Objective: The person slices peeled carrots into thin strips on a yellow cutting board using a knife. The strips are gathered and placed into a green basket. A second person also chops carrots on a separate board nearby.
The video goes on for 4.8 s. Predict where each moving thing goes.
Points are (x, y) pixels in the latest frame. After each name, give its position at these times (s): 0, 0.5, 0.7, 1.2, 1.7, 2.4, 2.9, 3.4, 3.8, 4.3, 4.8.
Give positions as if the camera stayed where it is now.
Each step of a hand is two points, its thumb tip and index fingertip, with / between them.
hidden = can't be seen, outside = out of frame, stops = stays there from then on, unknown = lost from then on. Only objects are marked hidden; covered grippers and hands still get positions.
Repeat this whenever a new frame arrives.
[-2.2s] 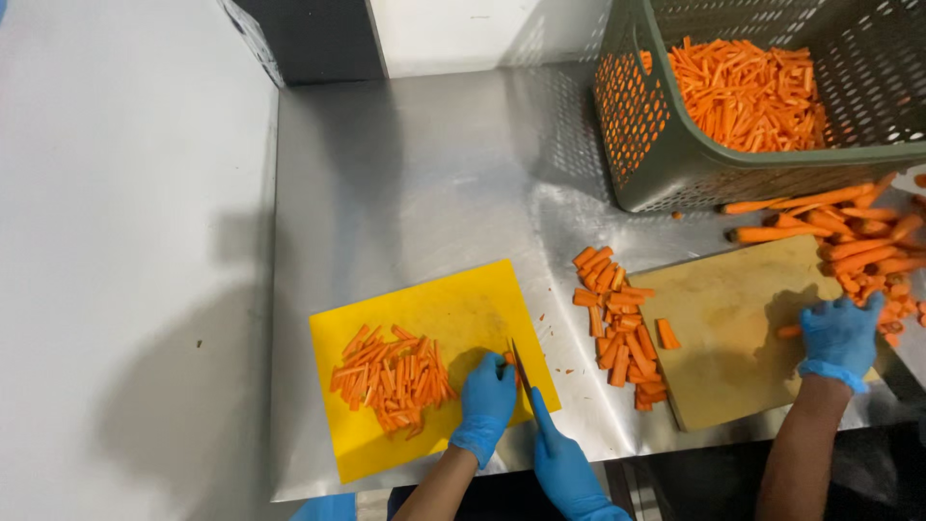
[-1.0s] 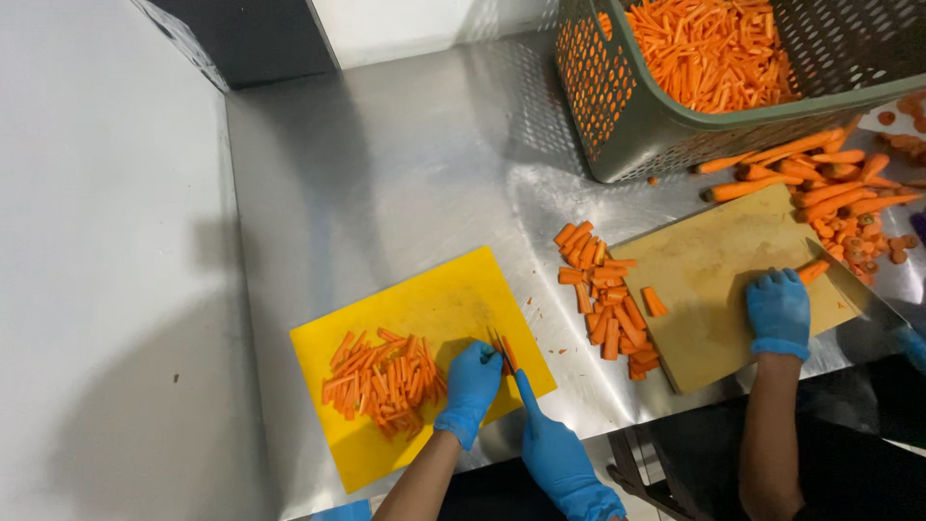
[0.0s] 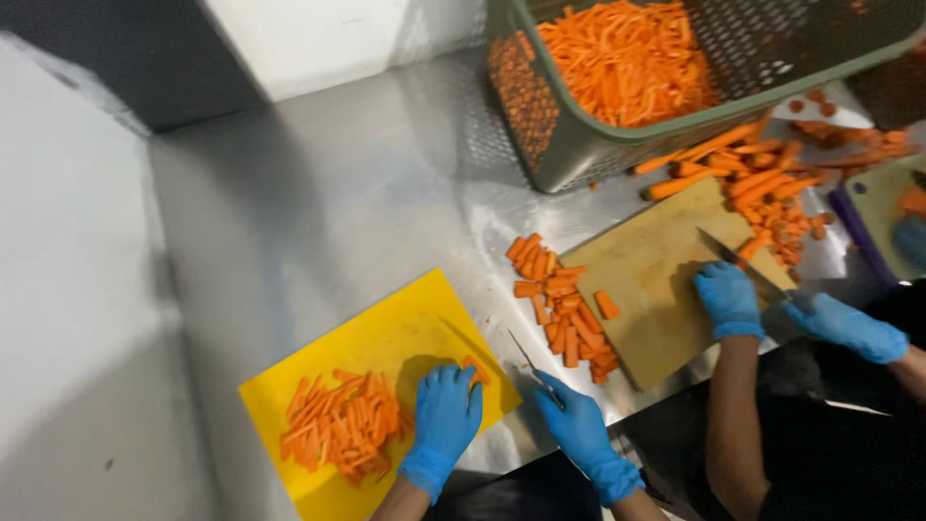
knife with red handle: (541, 379) (591, 295) (491, 348) (497, 384) (489, 392) (487, 388) (485, 393) (484, 387) (477, 393) (471, 386) (565, 348)
carrot piece: hidden hidden (474, 356) (460, 368) (459, 367) (459, 369) (461, 364) (459, 365) (460, 363) (460, 362) hidden
left hand: (482, 382)/(472, 363) (404, 411)/(396, 385) (431, 405)/(423, 387) (458, 362)/(451, 365) (456, 362)/(451, 364) (458, 363)/(451, 364) (460, 364)/(453, 364) (454, 368)/(449, 367) (459, 366)/(455, 370) (458, 368)/(456, 372) (496, 374)/(501, 341)
right hand: (535, 386)/(539, 359) (587, 299)/(591, 296) (478, 357)/(481, 348) (511, 411)/(497, 365) (515, 438)/(495, 388) (503, 421)/(490, 374) (504, 438)/(490, 385) (503, 428)/(490, 376) (491, 439)/(481, 385) (484, 431)/(473, 373) (547, 356)/(546, 341)

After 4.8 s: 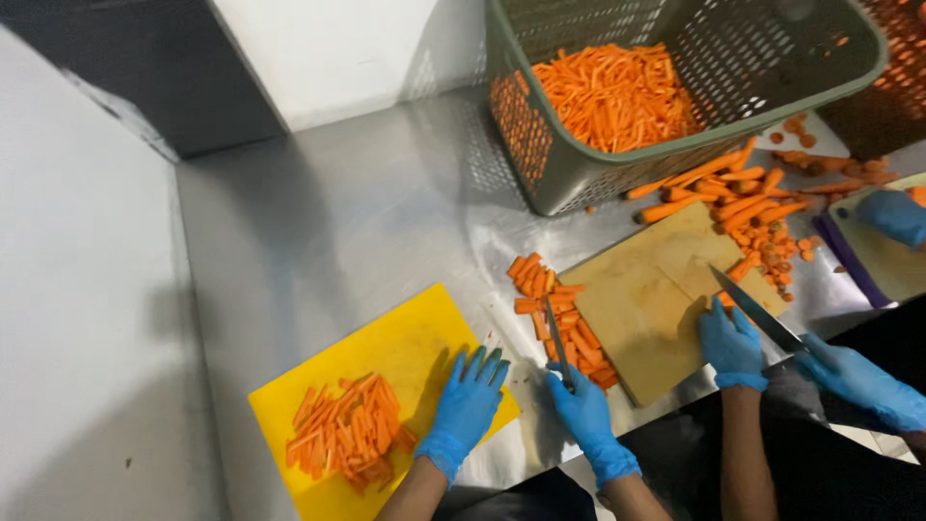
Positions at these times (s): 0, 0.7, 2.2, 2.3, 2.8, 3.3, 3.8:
knife with red handle: (563, 365) (528, 308) (489, 370) (495, 383) (501, 403) (469, 401) (464, 398)
carrot piece: hidden hidden (445, 345) (440, 349) (436, 371) (434, 368) (441, 375)
left hand: (496, 389)/(501, 356) (448, 424)/(439, 401) (441, 365)/(442, 348) (442, 364)/(439, 353) (436, 366)/(427, 364) (440, 366)/(434, 373) (444, 369)/(442, 379)
right hand: (546, 372)/(545, 358) (537, 311)/(533, 304) (498, 386)/(487, 360) (501, 392)/(493, 367) (509, 428)/(500, 383) (486, 443)/(471, 392) (476, 444)/(467, 385)

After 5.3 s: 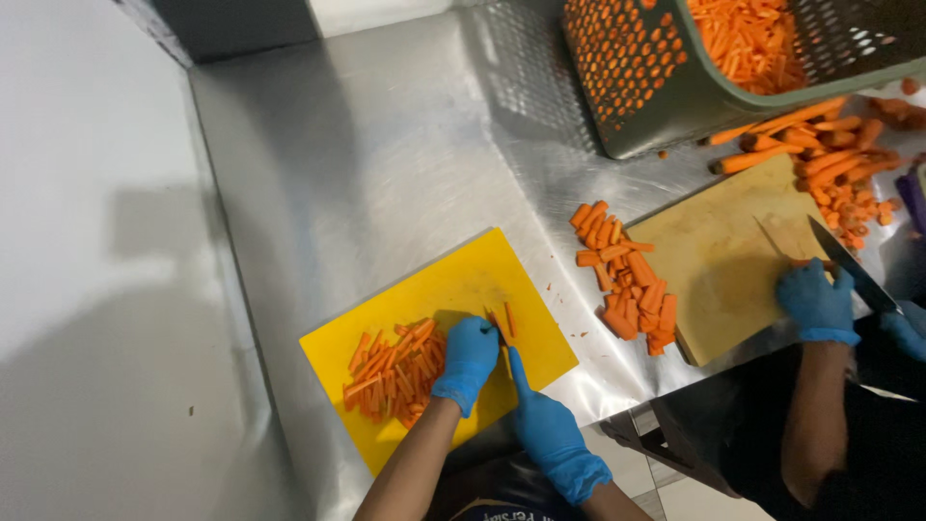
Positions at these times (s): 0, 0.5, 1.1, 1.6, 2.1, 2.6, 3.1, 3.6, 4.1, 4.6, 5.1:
knife with red handle: (512, 355) (507, 350) (612, 321) (528, 318) (548, 352) (524, 350) (530, 355) (523, 364) (518, 359) (513, 359) (532, 342)
carrot piece: hidden hidden hidden hidden (472, 336) (498, 332) stops
left hand: (499, 319)/(494, 323) (484, 329)/(486, 321) (510, 341)/(514, 311) (474, 378)/(471, 355) (480, 346)/(460, 334) (499, 319)/(487, 325) (501, 320)/(491, 326) stops
right hand: (525, 412)/(519, 350) (521, 403)/(511, 343) (608, 328)/(624, 308) (534, 325)/(531, 305) (556, 378)/(550, 340) (548, 394)/(530, 343) (562, 393)/(537, 344) (529, 400)/(526, 347) (541, 413)/(525, 353) (527, 417)/(521, 352) (541, 383)/(534, 327)

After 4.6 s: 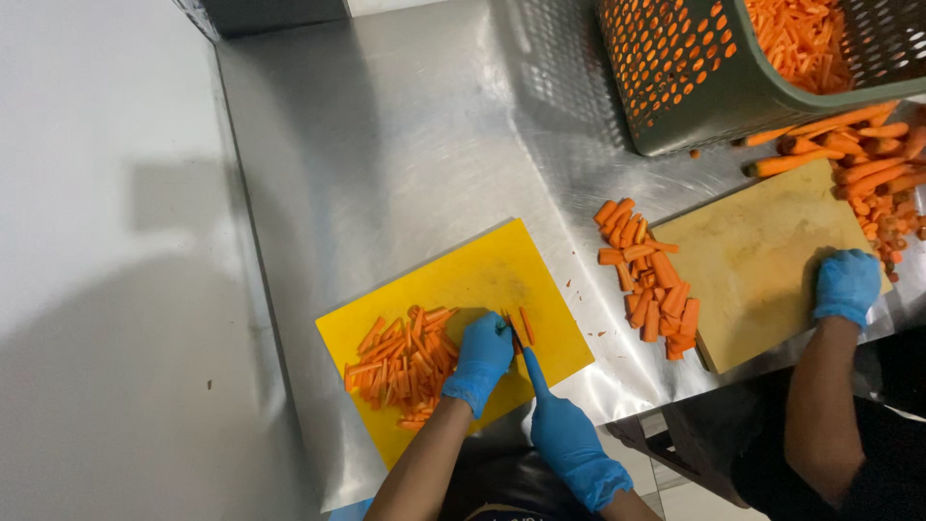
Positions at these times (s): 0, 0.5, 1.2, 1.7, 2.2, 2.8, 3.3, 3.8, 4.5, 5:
knife with red handle: (527, 355) (548, 339) (598, 368) (671, 295) (573, 328) (556, 346) (556, 349) (557, 346) (551, 345) (559, 358)
carrot piece: hidden hidden hidden hidden (552, 330) (534, 320) (538, 324) (535, 327) (537, 323) (535, 317)
left hand: (516, 315)/(509, 322) (513, 317)/(512, 324) (542, 345)/(547, 316) (536, 304)/(527, 289) (509, 328)/(495, 315) (539, 310)/(525, 320) (535, 307)/(523, 315) (536, 309)/(527, 319) (531, 318)/(530, 320) (517, 321)/(509, 309)
right hand: (537, 414)/(535, 348) (554, 381)/(551, 323) (580, 385)/(600, 345) (679, 286)/(685, 282) (560, 322)/(557, 315) (577, 391)/(564, 344) (586, 398)/(562, 345) (572, 381)/(561, 334) (575, 391)/(555, 340) (571, 380)/(560, 343)

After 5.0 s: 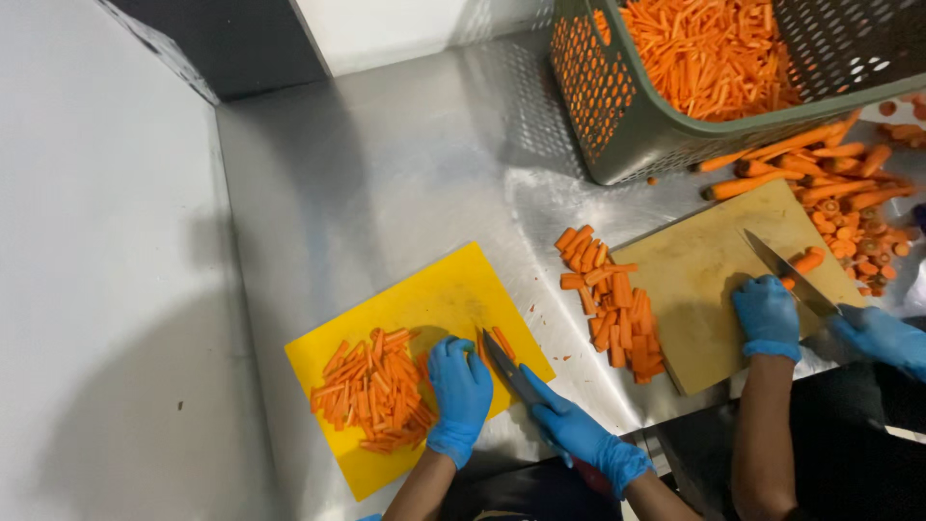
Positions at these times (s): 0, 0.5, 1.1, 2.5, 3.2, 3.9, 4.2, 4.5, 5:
knife with red handle: (524, 388) (612, 273) (531, 311) (511, 324) (519, 367) (514, 358) (509, 362) (506, 359) (581, 282)
carrot piece: hidden hidden (516, 346) (492, 328) (491, 339) (492, 335) (493, 336) (493, 335) (483, 329)
left hand: (476, 350)/(468, 338) (478, 375)/(481, 360) (481, 382)/(474, 366) (485, 383)/(472, 367) (488, 326)/(479, 334) (486, 325)/(480, 330) (487, 326)/(480, 330) (485, 328)/(481, 332) (510, 357)/(512, 335)
right hand: (534, 410)/(526, 372) (613, 282)/(610, 257) (512, 320)/(512, 319) (491, 335)/(500, 333) (541, 412)/(525, 363) (537, 397)/(521, 352) (532, 407)/(517, 358) (531, 403)/(515, 355) (577, 288)/(588, 265)

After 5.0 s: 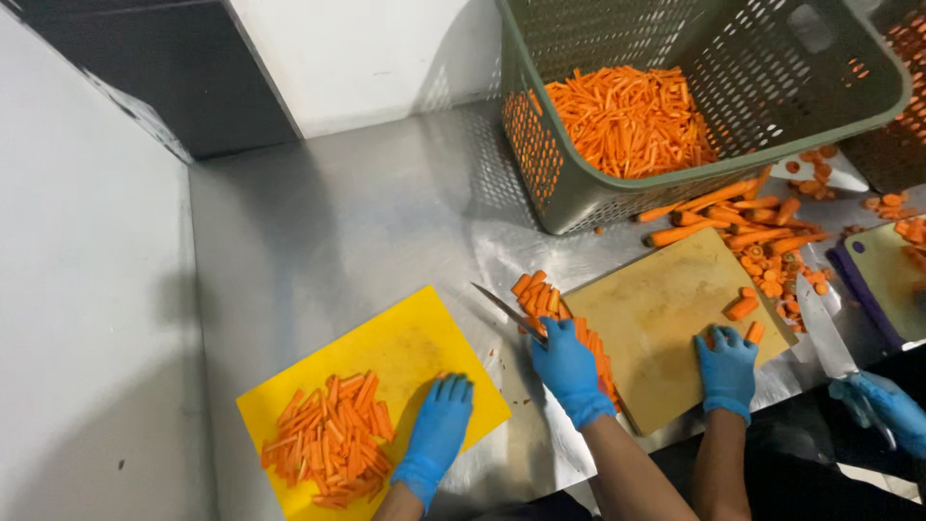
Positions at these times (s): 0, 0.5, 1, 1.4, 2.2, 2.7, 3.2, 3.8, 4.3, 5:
knife with red handle: (532, 327) (534, 292) (474, 375) (464, 422) (463, 422) (517, 413) (517, 274) (455, 377) stops
carrot piece: (441, 376) (399, 405) hidden hidden hidden hidden hidden hidden hidden hidden
carrot piece: hidden hidden hidden hidden hidden hidden (526, 279) (443, 313) (345, 354) (345, 354)
left hand: (468, 404)/(471, 382) (422, 437)/(415, 420) (428, 413)/(419, 401) (439, 384)/(433, 393) (446, 391)/(438, 394) (444, 398)/(444, 396) (419, 422)/(409, 397) (349, 290)/(344, 275) (372, 281)/(373, 263) (371, 278)/(367, 255)
right hand: (529, 333)/(538, 311) (522, 291)/(530, 294) (478, 402)/(476, 356) (488, 466)/(474, 419) (489, 478)/(472, 419) (504, 421)/(502, 404) (507, 281)/(536, 243) (404, 447)/(396, 420) (414, 422)/(410, 416) (416, 437)/(395, 416)

